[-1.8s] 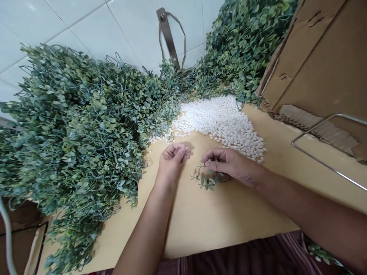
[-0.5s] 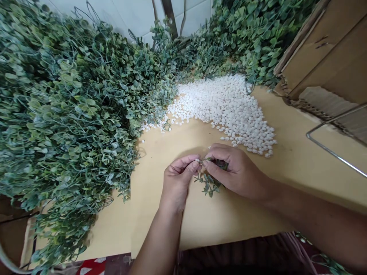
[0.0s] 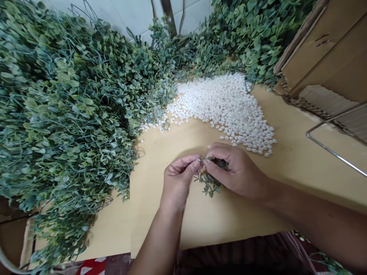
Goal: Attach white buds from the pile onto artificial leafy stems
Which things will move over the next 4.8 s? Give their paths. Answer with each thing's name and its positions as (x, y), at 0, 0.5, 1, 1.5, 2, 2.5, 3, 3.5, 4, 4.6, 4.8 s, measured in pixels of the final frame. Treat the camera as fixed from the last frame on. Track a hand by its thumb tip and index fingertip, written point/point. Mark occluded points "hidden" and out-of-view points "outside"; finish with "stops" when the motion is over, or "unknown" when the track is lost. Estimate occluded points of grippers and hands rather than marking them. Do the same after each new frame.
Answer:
green leafy stem: (210, 179) (210, 178) (212, 158) (213, 167) (217, 163) (242, 159) (232, 169) (225, 178) (225, 179) stops
small white bud: (199, 160) (200, 157) (209, 147) (209, 184) (210, 178) (220, 161) (219, 179) (219, 194) stops
small white bud: hidden hidden hidden hidden hidden hidden (202, 132) (203, 158) (203, 157) (206, 158) (207, 158)
left hand: (205, 162)/(199, 157) (202, 158)/(199, 153) (208, 159)/(202, 150) (207, 160)/(199, 156) (216, 156)/(207, 150) (211, 127)/(213, 125) (206, 134)/(203, 132) (211, 159)/(206, 154) (208, 158)/(206, 152) (211, 159)/(210, 155) (210, 158)/(210, 155)
right hand: (206, 162)/(210, 172) (203, 157)/(207, 168) (211, 149)/(210, 158) (211, 159)/(216, 158) (210, 153)/(210, 151) (224, 135)/(234, 148) (218, 144)/(226, 156) (209, 156)/(219, 167) stops

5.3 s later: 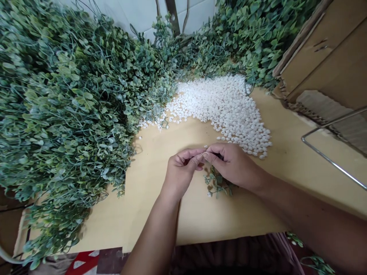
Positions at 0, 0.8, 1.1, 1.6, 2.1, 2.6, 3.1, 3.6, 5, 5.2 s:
green leafy stem: (217, 179) (221, 178) (205, 173) (213, 159) (232, 156) (214, 162) (210, 163) (209, 163) (206, 159) (206, 160)
small white bud: (202, 155) (210, 150) hidden hidden hidden hidden hidden hidden hidden hidden
left hand: (208, 155)/(208, 153) (203, 167)/(208, 166) (202, 154)/(207, 151) (213, 143)/(209, 136) (204, 147)/(211, 144) (207, 151)/(201, 144) (209, 152)/(205, 148) (210, 156)/(204, 148) (205, 149)/(202, 143) (206, 150)/(203, 144)
right hand: (204, 154)/(209, 165) (208, 158)/(216, 162) (205, 166)/(203, 168) (209, 150)/(208, 157) (230, 129)/(229, 139) (206, 152)/(208, 161) (206, 153)/(207, 162) (206, 153)/(212, 164) (208, 152)/(209, 160) (209, 152)/(210, 159)

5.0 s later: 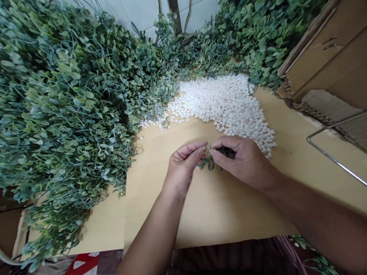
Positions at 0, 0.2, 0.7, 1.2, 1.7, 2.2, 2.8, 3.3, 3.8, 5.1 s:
green leafy stem: hidden hidden hidden hidden hidden hidden hidden (179, 105) (202, 172) (221, 152)
green leafy stem: hidden hidden hidden hidden hidden hidden hidden hidden (173, 119) (191, 149)
left hand: (208, 150)/(205, 144) (210, 150)/(206, 144) (211, 151)/(208, 147) (210, 152)/(208, 149) (214, 150)/(211, 146) (212, 148)/(213, 149) (209, 147)/(208, 151) (184, 130)/(191, 127) (166, 112)/(168, 114) (180, 140)/(180, 124)
right hand: (212, 153)/(212, 161) (213, 153)/(214, 160) (212, 154)/(211, 161) (211, 152)/(210, 159) (210, 148)/(210, 157) (220, 171)/(212, 163) (153, 105)/(158, 114) (212, 89)/(207, 99) (216, 177)/(212, 179) (248, 175)/(239, 169)

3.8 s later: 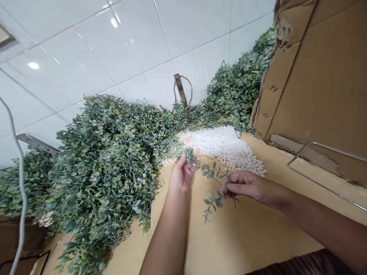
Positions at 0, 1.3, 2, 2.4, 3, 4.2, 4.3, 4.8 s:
green leafy stem: (216, 187) (226, 176) (250, 165) (233, 173) (234, 198) (226, 182) stops
green leafy stem: (189, 157) (205, 177) (203, 179) (208, 181) (168, 170) (174, 175) stops
left hand: (186, 152)/(188, 153) (197, 170)/(196, 159) (195, 178)/(196, 181) (207, 178)/(206, 182) (171, 173)/(168, 165) (201, 162)/(202, 161) (198, 160)/(200, 157) (208, 165)/(207, 165)
right hand: (224, 187)/(223, 193) (245, 189)/(242, 189) (247, 167)/(256, 183) (229, 176)/(237, 194) (238, 193)/(250, 209) (222, 175)/(224, 181) stops

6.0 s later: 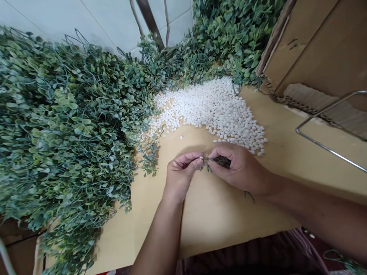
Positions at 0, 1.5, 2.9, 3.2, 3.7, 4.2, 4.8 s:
green leafy stem: (216, 163) (216, 165) (215, 161) (222, 173) (211, 171) (209, 170) (219, 167)
small white bud: (201, 158) (205, 159) hidden hidden (229, 157) (227, 158) (230, 151)
small white bud: (181, 137) (181, 137) (181, 137) (181, 137) (181, 137) (181, 137) (187, 145)
left hand: (207, 160)/(202, 155) (213, 160)/(207, 159) (198, 162)/(198, 156) (201, 165)/(204, 161) (192, 158)/(190, 151) (181, 141)/(182, 134) (192, 145)/(188, 144)
right hand: (210, 161)/(212, 166) (211, 163)/(213, 170) (225, 144)/(225, 164) (210, 156)/(215, 157) (210, 159)/(204, 161) (211, 163)/(208, 165) (210, 157)/(209, 160)

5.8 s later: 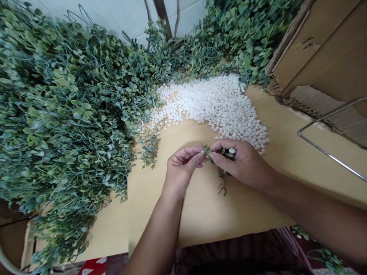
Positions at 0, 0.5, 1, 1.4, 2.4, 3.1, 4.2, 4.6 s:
green leafy stem: (220, 165) (221, 164) (222, 164) (222, 164) (216, 160) (215, 175) (226, 186) (224, 176)
left hand: (208, 154)/(202, 151) (212, 157)/(205, 149) (211, 157)/(206, 152) (211, 156)/(206, 151) (197, 148)/(192, 139) (210, 151)/(207, 148) (208, 149)/(211, 154) (180, 129)/(184, 129)
right hand: (211, 155)/(210, 159) (213, 156)/(216, 163) (214, 157)/(218, 163) (214, 156)/(218, 163) (210, 151)/(209, 153) (204, 160)/(215, 163) (210, 158)/(213, 164) (212, 151)/(219, 161)

